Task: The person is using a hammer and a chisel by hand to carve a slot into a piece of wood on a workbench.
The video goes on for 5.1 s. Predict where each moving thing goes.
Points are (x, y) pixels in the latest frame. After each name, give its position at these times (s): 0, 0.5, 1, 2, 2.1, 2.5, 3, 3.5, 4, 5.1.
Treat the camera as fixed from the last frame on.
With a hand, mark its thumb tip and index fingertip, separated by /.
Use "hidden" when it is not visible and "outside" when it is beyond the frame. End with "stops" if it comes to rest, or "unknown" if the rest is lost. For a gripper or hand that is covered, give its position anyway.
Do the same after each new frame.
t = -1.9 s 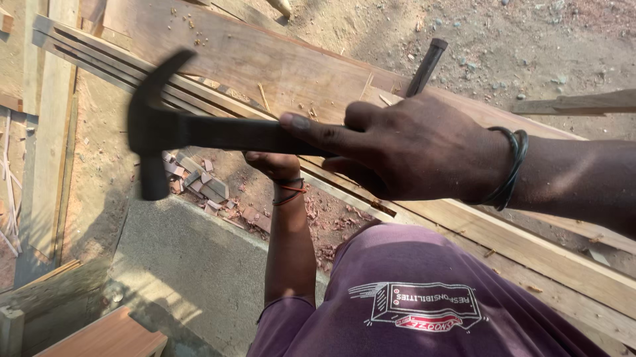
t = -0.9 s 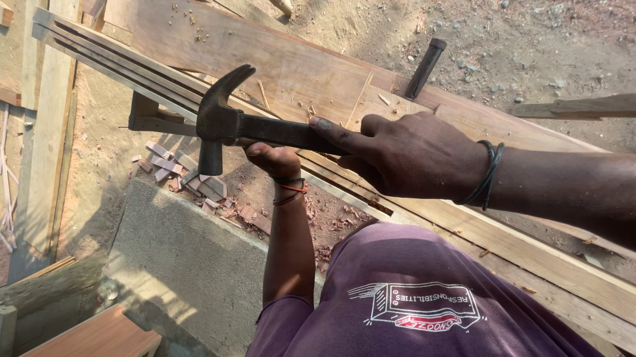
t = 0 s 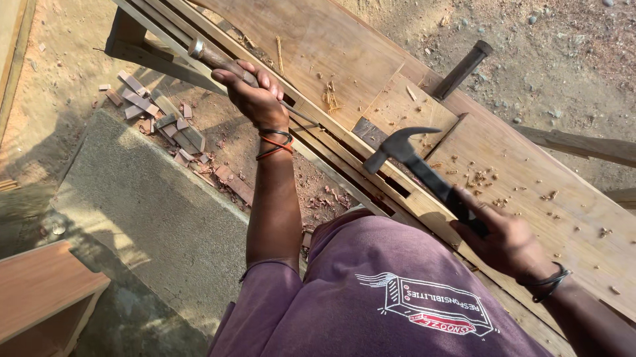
claw hammer with black handle: (429, 178) (404, 189) (405, 189) (405, 189) (404, 189) (405, 187) (387, 98) (320, 98) (288, 75) (278, 95)
wooden-handled chisel: (256, 84) (275, 89) (249, 85) (249, 82) (249, 82) (254, 83) (268, 86) (282, 104) hidden hidden
left hand: (212, 77)/(250, 71) (230, 61)/(263, 66) (207, 78)/(246, 65) (211, 77)/(245, 63) (213, 78)/(245, 64) (219, 82)/(254, 66) (259, 88)/(275, 74) (279, 100)/(285, 73) (275, 102)/(283, 70) (282, 109)/(296, 86)
right hand: (456, 228)/(460, 187) (432, 234)/(430, 198) (429, 231)/(428, 194) (428, 231)/(428, 195) (428, 230)/(429, 195) (429, 230)/(430, 193) (431, 171)/(433, 113) (391, 166)/(362, 93) (385, 164)/(377, 81) (391, 191)/(385, 115)

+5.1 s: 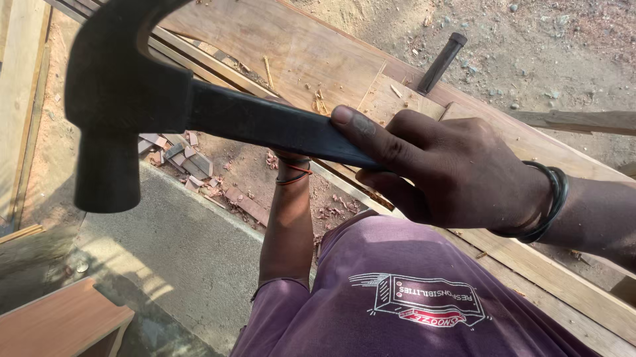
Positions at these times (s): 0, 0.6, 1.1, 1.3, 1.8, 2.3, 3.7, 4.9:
claw hammer with black handle: (248, 119) (283, 121) (303, 123) (309, 118) (404, 99) (400, 190) (403, 194) (401, 134)
wooden-handled chisel: hidden hidden hidden (269, 122) (252, 108) (244, 104) (238, 105) (249, 107)
left hand: (268, 129)/(279, 105) (295, 127)/(275, 110) (272, 127)/(278, 102) (272, 122)/(275, 100) (238, 107)/(261, 93) (203, 98)/(234, 89) (197, 99)/(233, 90) (238, 116)/(260, 97)
right hand: (369, 192)/(346, 123) (366, 182)/(340, 127) (373, 176)/(349, 127) (373, 176)/(353, 126) (427, 165)/(437, 116) (434, 228)/(430, 196) (435, 228)/(435, 199) (435, 176)/(434, 149)

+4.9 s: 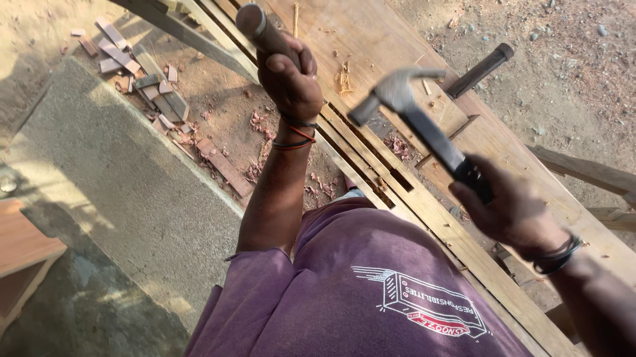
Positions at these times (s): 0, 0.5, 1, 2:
claw hammer with black handle: (432, 137) (333, 45) outside (353, 65)
wooden-handled chisel: (283, 58) (294, 64) (298, 73) (283, 79)
left hand: (272, 64)/(297, 50) (296, 67)/(307, 56) (289, 78)/(311, 59) (290, 87)/(281, 45)
right hand: (455, 189)/(461, 162) (421, 128)/(418, 86) (470, 147)/outside (421, 154)/(417, 72)

